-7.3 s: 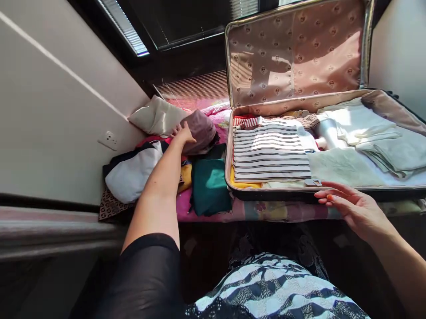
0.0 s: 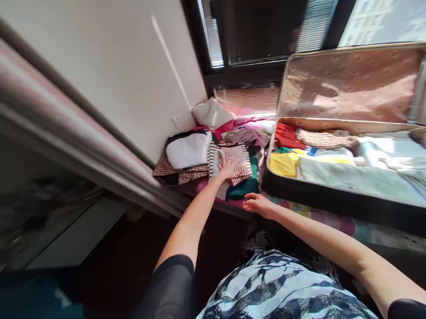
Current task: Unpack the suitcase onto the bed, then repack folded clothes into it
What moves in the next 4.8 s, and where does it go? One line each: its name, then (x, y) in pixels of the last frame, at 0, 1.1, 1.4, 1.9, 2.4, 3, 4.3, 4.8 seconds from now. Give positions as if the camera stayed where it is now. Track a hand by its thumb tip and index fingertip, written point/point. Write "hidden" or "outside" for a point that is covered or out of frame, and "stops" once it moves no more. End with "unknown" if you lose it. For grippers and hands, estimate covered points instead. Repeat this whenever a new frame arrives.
red-and-white striped garment: (237, 163) (250, 170) stops
brown striped garment: (324, 139) (325, 138) (324, 136) (311, 113) (240, 150) (239, 159) stops
stack of off-white folded clothes: (393, 152) (393, 152) (393, 152) (393, 152) (393, 152) (393, 152) hidden (423, 155)
left hand: (240, 172)/(238, 161) (304, 149)/(308, 137) (301, 132)/(306, 131) (283, 106)/(288, 104) (225, 172)/(230, 163) (303, 166)/(300, 159) (305, 161)/(302, 162) (306, 163)/(305, 164)
right hand: (243, 202)/(245, 195) (346, 146)/(345, 142) (341, 137)/(345, 138) (338, 106)/(344, 107) (267, 137)/(262, 132) (423, 176)/(419, 164) unknown

